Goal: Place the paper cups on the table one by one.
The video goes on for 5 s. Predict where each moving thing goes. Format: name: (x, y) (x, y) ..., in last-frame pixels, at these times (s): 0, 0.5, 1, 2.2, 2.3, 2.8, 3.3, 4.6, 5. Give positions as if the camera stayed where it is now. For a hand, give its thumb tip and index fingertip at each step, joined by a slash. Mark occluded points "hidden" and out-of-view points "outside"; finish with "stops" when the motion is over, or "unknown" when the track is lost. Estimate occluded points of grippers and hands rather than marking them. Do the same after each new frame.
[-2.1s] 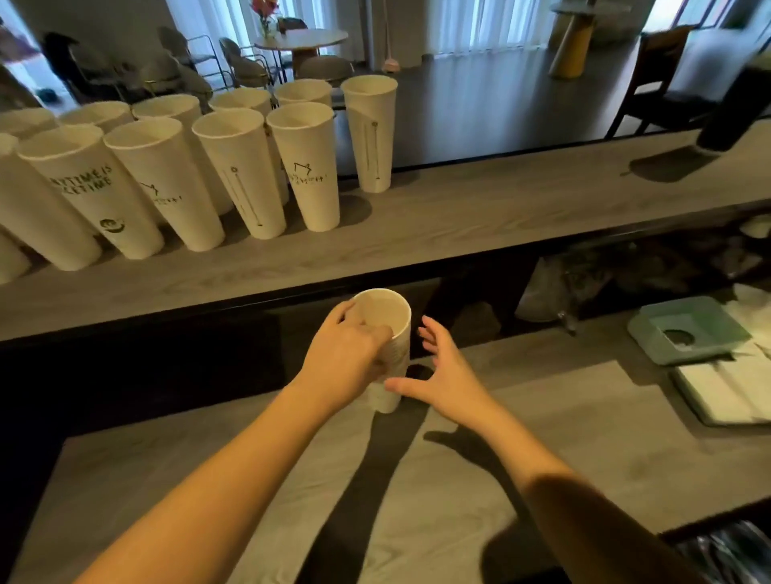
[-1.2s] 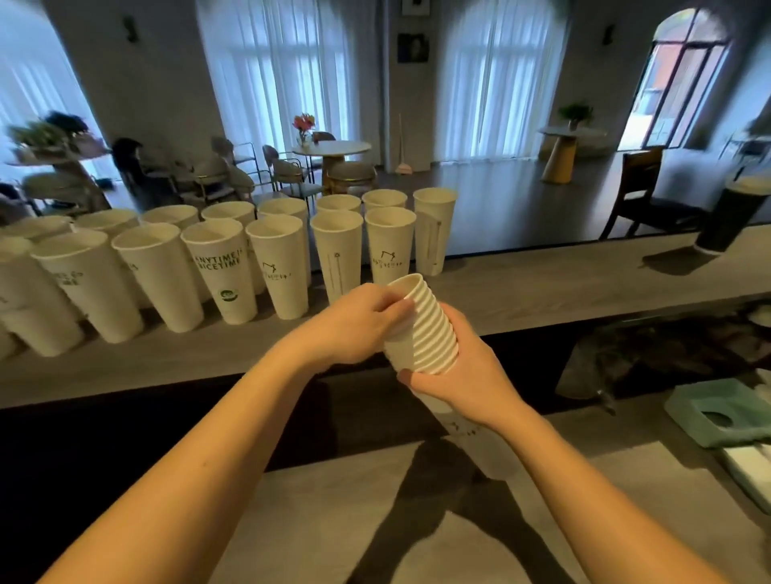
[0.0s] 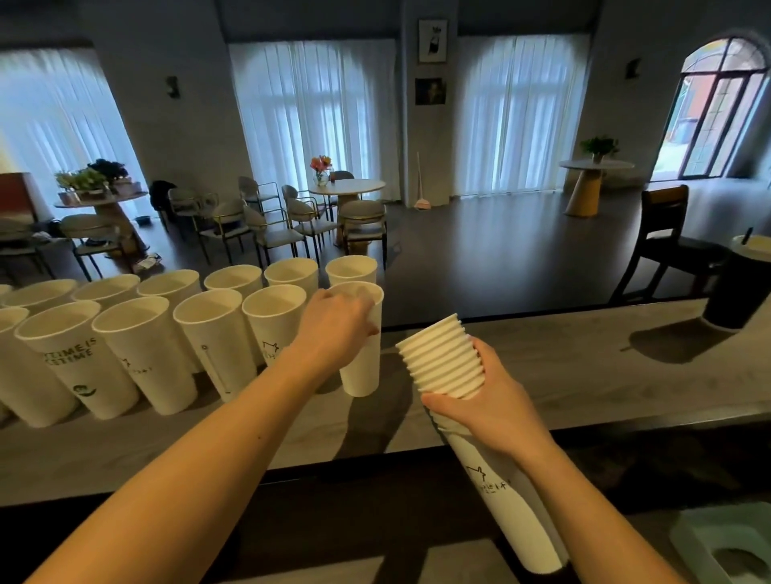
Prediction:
stack of white paper cups: (479, 440) (469, 437) (503, 432) (500, 426) (500, 427) (537, 458) (520, 462) outside outside
white paper cup: hidden hidden (431, 282) (415, 272) (415, 272) (415, 272) (415, 272) hidden hidden
white paper cup: hidden hidden hidden hidden hidden (450, 302) (443, 326) hidden hidden
left hand: (377, 321)/(368, 306) (406, 293)/(401, 283) (430, 251)/(432, 249) (479, 293)/(470, 308) (472, 314)/(474, 323) (457, 282)/(448, 261) (461, 300)/(454, 273) outside outside
right hand: (423, 397)/(455, 334) (410, 394)/(440, 331) (445, 384)/(473, 326) (444, 373)/(475, 320) (442, 373)/(476, 318) (467, 410)/(501, 351) (449, 404)/(483, 340) outside outside

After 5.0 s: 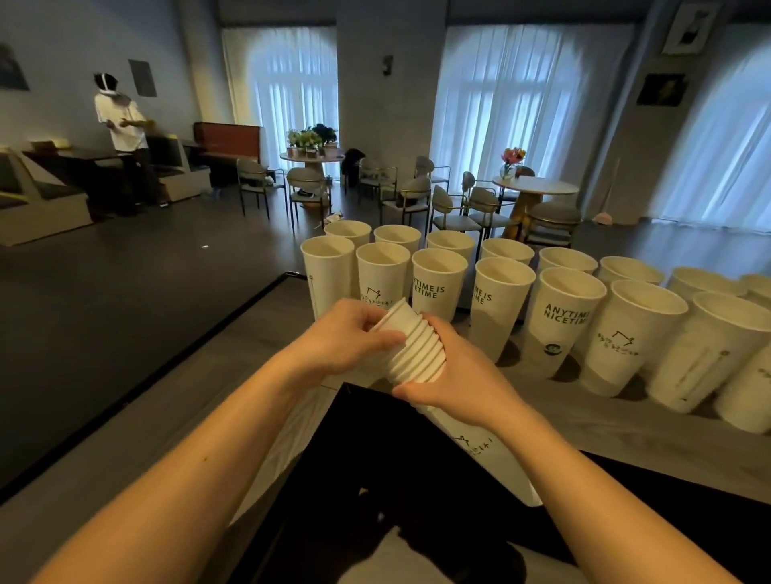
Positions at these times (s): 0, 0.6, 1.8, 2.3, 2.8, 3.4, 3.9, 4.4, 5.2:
stack of white paper cups: (460, 412) (456, 416) (516, 445) (537, 439) (557, 430) (582, 446) (587, 448) (656, 464) (697, 471)
white paper cup: (395, 323) (306, 318) (295, 314) stops
white paper cup: hidden hidden (368, 334) (364, 331) (356, 319) stops
white paper cup: hidden hidden hidden hidden (493, 325) (437, 341) (435, 331) stops
white paper cup: hidden hidden hidden hidden hidden hidden hidden (581, 345) (510, 351)
left hand: (402, 332)/(405, 338) (319, 296)/(316, 287) (384, 324)/(386, 299) (410, 300)/(398, 266) (516, 347)/(512, 336) (462, 335)/(460, 306) (495, 291)/(482, 250) (604, 365)/(611, 357) (544, 341)/(532, 313)
right hand: (392, 390)/(410, 313) (391, 379)/(418, 309) (447, 398)/(469, 328) (462, 396)/(481, 332) (480, 392)/(499, 314) (509, 389)/(535, 323) (513, 385)/(543, 320) (565, 405)/(567, 330) (616, 414)/(621, 332)

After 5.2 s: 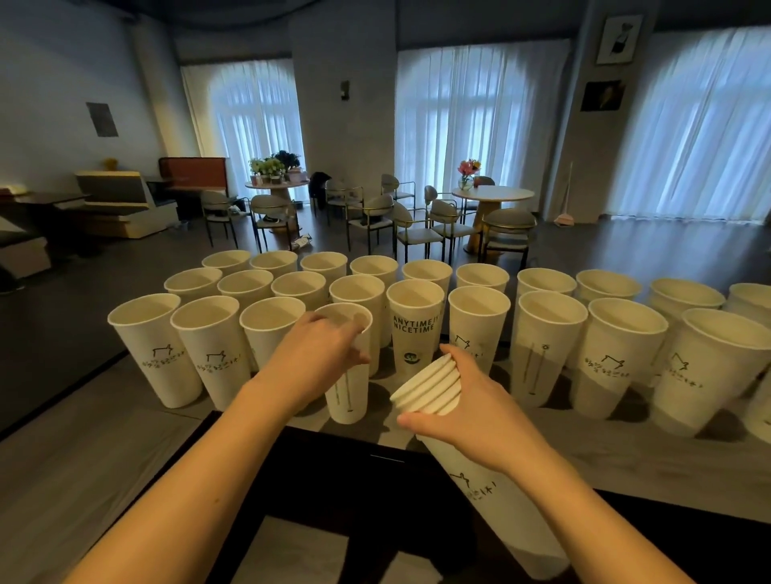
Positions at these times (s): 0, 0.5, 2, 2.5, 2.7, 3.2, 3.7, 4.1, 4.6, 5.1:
stack of white paper cups: (477, 464) (508, 459) (594, 476) (642, 497) (652, 500) (662, 506) (703, 504) (739, 525) (752, 526) outside
white paper cup: hidden hidden hidden (531, 349) (503, 392) (482, 385) (476, 378) stops
white paper cup: hidden hidden hidden hidden hidden hidden hidden (628, 365) (567, 396) (562, 382)
left hand: (370, 352)/(365, 327) (461, 369)/(449, 396) (548, 378)/(556, 403) (538, 335)/(521, 326) (538, 379)/(526, 360) (519, 378)/(502, 342) (649, 405)/(650, 435) (638, 344)/(624, 337) (613, 388)/(604, 352) (767, 427)/outside
right hand: (398, 417)/(436, 337) (429, 421)/(460, 334) (498, 422)/(527, 364) (552, 443)/(581, 368) (562, 440)/(595, 367) (564, 442)/(598, 363) (594, 454)/(615, 370) (642, 462)/(680, 386) (653, 451)/(698, 379) (686, 452)/(715, 377)

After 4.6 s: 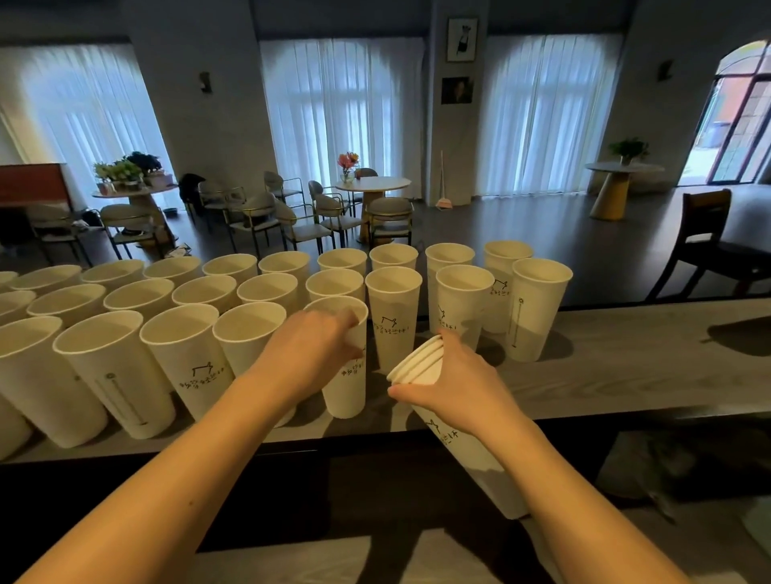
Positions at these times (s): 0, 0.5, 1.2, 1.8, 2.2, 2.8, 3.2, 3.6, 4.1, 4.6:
stack of white paper cups: (458, 427) (466, 420) (528, 430) (516, 446) (499, 468) (693, 438) (660, 344) (627, 335) (585, 336) (580, 338)
white paper cup: hidden hidden (419, 355) (421, 378) (411, 328) stops
white paper cup: hidden hidden hidden hidden hidden (620, 329) (564, 341) (579, 338) (527, 342) (571, 336)
left hand: (364, 344)/(360, 314) (438, 349)/(441, 369) (446, 342)/(439, 322) (468, 324)/(461, 305) (492, 394)/(492, 419) (547, 304)/(534, 310) (534, 337)/(532, 314) (550, 344)/(535, 292) (500, 349)/(494, 315) (591, 311)/(560, 268)
right hand: (387, 388)/(434, 322) (387, 383)/(428, 318) (453, 387)/(498, 336) (431, 394)/(484, 331) (438, 419)/(492, 340) (574, 404)/(602, 324) (574, 334)/(618, 288) (555, 363)/(591, 322) (521, 370)/(553, 334) (572, 340)/(571, 304)

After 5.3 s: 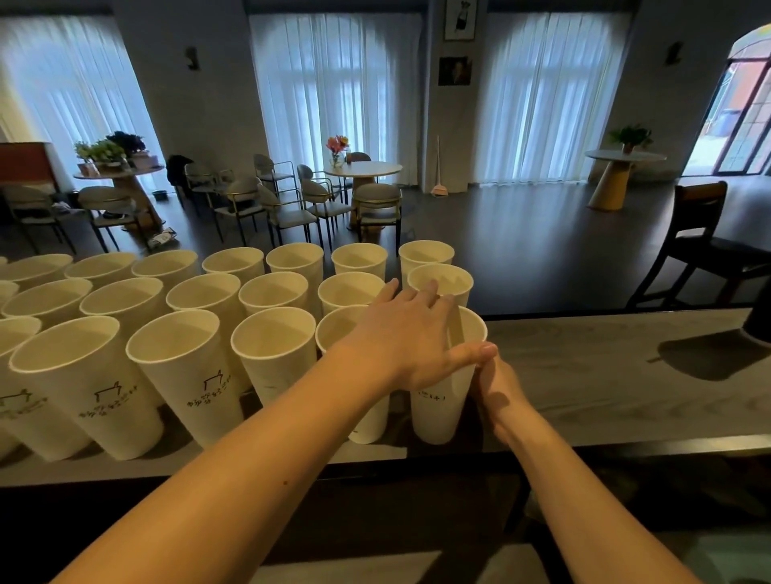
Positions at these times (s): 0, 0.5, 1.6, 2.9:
white paper cup: (276, 349) (276, 349) (276, 349) (263, 386)
white paper cup: (359, 379) (364, 378) (367, 389) (358, 360)
left hand: (491, 343)/(456, 286) (385, 377)/(389, 342) (391, 389)/(384, 313) (271, 307)/(273, 304)
right hand: (469, 342)/(455, 353) (414, 358)/(424, 347) (424, 364)/(440, 344) (258, 379)/(242, 356)

